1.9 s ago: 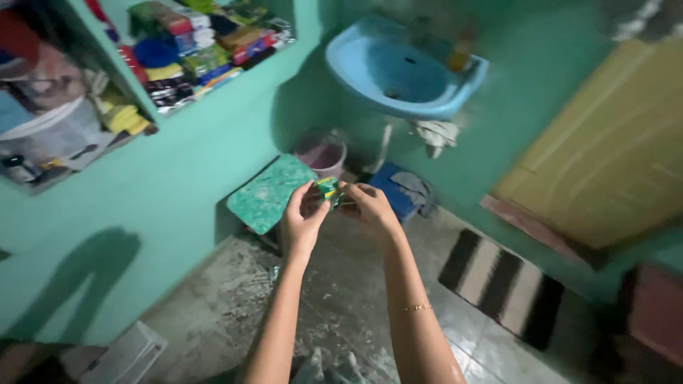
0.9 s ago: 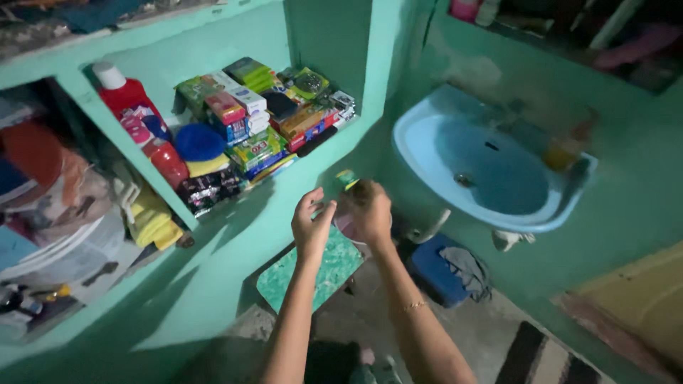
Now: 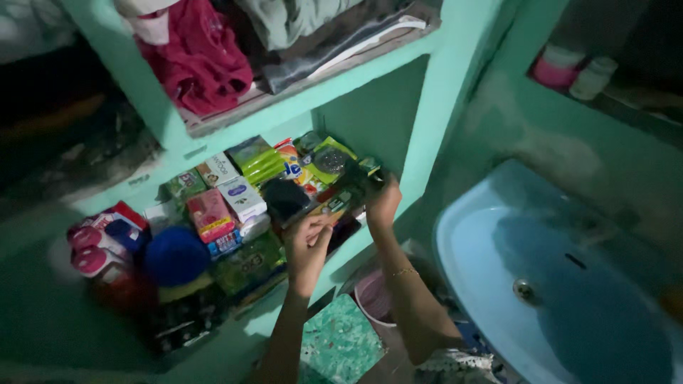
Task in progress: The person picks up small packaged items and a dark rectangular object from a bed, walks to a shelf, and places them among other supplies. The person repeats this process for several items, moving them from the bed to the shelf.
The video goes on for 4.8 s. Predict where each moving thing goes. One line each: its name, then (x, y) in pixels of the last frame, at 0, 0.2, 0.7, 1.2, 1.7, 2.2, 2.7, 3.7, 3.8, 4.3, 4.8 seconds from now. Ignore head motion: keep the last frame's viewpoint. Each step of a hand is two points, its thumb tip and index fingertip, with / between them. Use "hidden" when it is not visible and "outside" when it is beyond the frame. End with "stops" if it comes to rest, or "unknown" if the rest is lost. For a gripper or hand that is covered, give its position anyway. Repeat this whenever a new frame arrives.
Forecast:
left hand: (330, 227)/(325, 217) (328, 219)/(324, 210) (330, 213)/(326, 205) (358, 264)/(359, 263) outside unknown
right hand: (368, 180)/(382, 168) (365, 178)/(378, 168) (375, 185)/(386, 177) (394, 281)/(399, 271) outside unknown

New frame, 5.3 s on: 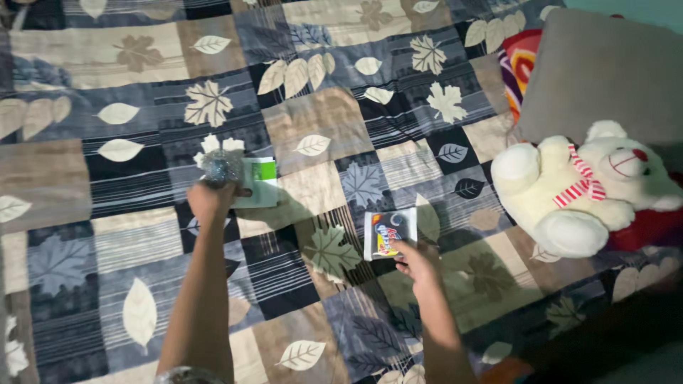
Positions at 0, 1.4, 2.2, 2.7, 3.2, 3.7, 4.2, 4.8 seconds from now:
steel wool scrubber: (222, 167) outside outside outside outside hidden hidden hidden
black scrub pad packet: (390, 234) outside outside outside hidden hidden hidden hidden
white and green sachet: (255, 182) outside outside outside outside hidden hidden hidden
left hand: (232, 185)/(213, 185) outside outside outside outside unknown
right hand: (393, 243)/(397, 242) outside outside outside unknown

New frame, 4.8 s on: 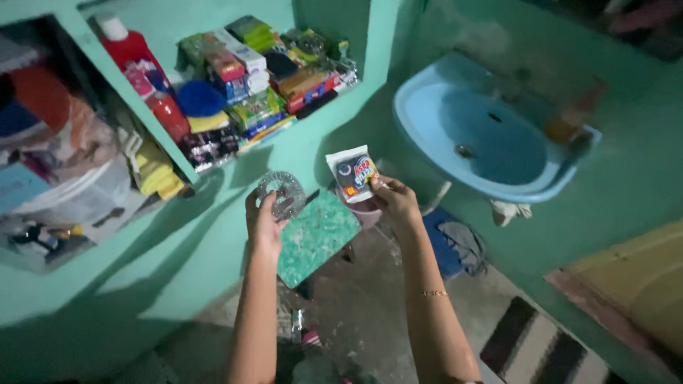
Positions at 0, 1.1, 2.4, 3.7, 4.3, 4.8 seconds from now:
steel wool scrubber: (281, 195) (236, 62) (271, 40) (273, 49) (280, 50) (279, 48)
black scrub pad packet: (353, 175) (280, 60) (280, 62) (283, 70) (289, 71) hidden
left hand: (273, 195)/(260, 187) (240, 75)/(215, 64) (252, 61)/(238, 39) (257, 60)/(241, 37) (267, 71)/(261, 55) (285, 75)/(275, 65)
right hand: (376, 181)/(372, 179) (295, 60)/(300, 51) (285, 43)/(295, 41) (288, 54)/(298, 46) (291, 51)/(303, 44) (293, 57)/(299, 53)

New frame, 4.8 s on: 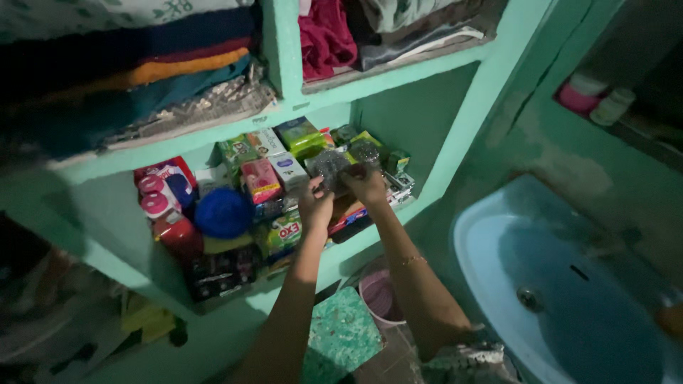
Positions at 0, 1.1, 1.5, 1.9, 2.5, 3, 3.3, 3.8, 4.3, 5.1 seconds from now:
steel wool scrubber: (329, 167) (285, 122) (285, 122) (285, 122) (285, 122) (285, 122) (285, 122) hidden hidden hidden
left hand: (330, 193)/(321, 178) (283, 151)/(270, 128) (281, 176)/(273, 166) (281, 209)/(251, 184) (307, 288)/(303, 278) outside outside outside unknown
right hand: (343, 174)/(351, 168) (331, 149)/(335, 128) (333, 175)/(342, 163) (307, 225)/(333, 188) (373, 329)/(383, 309) outside outside outside unknown

